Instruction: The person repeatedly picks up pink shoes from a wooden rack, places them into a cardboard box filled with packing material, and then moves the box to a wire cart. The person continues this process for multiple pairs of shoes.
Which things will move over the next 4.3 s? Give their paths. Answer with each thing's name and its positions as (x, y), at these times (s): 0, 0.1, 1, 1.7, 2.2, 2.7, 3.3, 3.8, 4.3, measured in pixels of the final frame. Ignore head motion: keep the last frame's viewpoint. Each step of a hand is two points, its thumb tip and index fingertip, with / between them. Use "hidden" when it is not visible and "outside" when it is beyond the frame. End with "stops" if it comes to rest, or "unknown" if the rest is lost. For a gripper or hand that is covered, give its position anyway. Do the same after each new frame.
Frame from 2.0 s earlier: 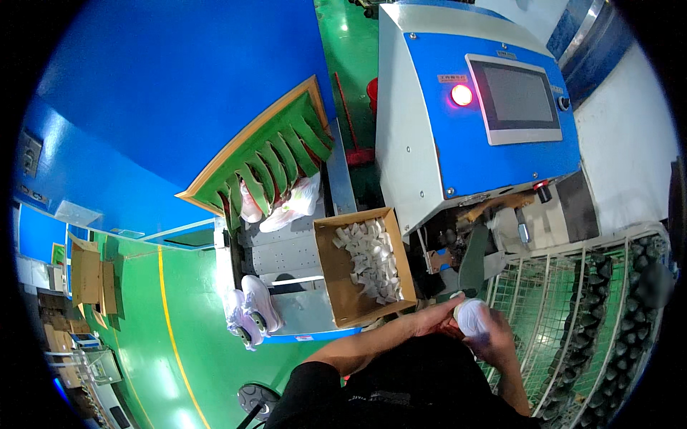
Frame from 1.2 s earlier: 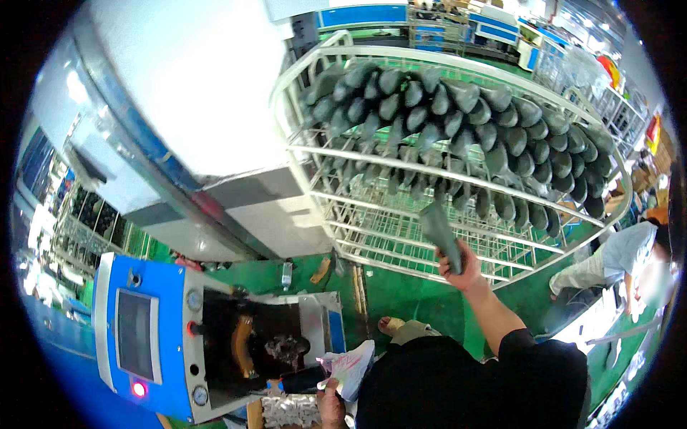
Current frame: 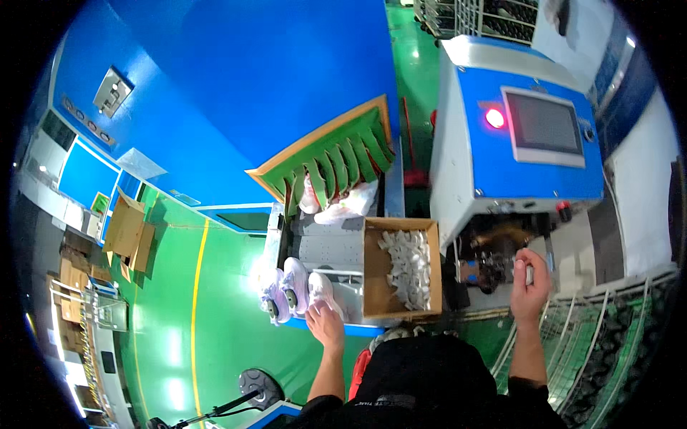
pink and white sneaker: (346, 207) (346, 207) (336, 197) (485, 309) (519, 294) (504, 260) (504, 284) (455, 330) (466, 343)
dark green shoe last: hidden hidden hidden hidden hidden hidden (499, 260) (495, 275) (534, 375)
left hand: (335, 308)/(326, 303) (335, 284)/(324, 273) (331, 214)/(321, 201) (457, 292)/(462, 295) (489, 312)/(489, 309) (472, 298)/(470, 300) (458, 292)/(459, 299) (458, 327)/(451, 330) (457, 344)/(455, 336)
right hand: (524, 265)/(526, 252) (509, 231)/(517, 210) (477, 220)/(494, 196) (492, 323)/(496, 278) (526, 291)/(530, 270) (494, 268)/(512, 239) (491, 304)/(511, 277) (492, 296)/(501, 280) (529, 390)/(527, 380)

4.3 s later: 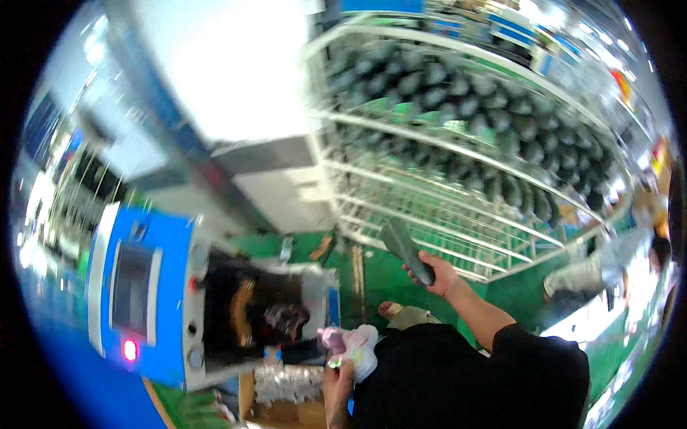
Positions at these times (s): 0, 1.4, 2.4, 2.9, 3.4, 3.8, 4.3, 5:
pink and white sneaker: (352, 349) outside outside stops
pink and white sneaker: outside outside outside outside (293, 383) (307, 324) (270, 305) (268, 305)
dark green shoe last: hidden hidden hidden outside (296, 396) hidden hidden hidden
left hand: (349, 363)/(345, 357) outside outside outside (282, 399)/(288, 391) (298, 344)/(296, 341) (313, 322)/(314, 318) (288, 393)/(292, 392)
right hand: (424, 254)/(413, 255) (394, 196)/(390, 199) (198, 365)/(179, 351) (209, 376)/(186, 367) (299, 379)/(273, 366) (311, 319)/(292, 306) (290, 308)/(261, 293) (285, 311)/(258, 293)

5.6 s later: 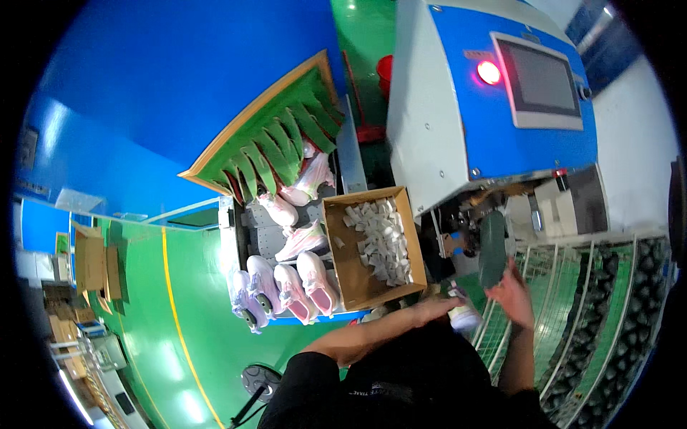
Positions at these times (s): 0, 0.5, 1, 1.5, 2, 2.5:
pink and white sneaker: (463, 311) (460, 316) (486, 323) (474, 313) (321, 286) (320, 284)
dark green shoe last: (492, 247) (517, 299) (539, 415) hidden hidden hidden
left hand: (463, 300)/(461, 306) (457, 328)/(456, 303) (486, 320)/(480, 315) (466, 315)/(457, 310) (327, 325)/(328, 314) (328, 317)/(332, 313)
right hand: (502, 277)/(503, 258) (523, 317)/(523, 301) (531, 423)/(539, 412) (539, 409)/(534, 411) (548, 298)/(545, 300) (490, 279)/(489, 273)

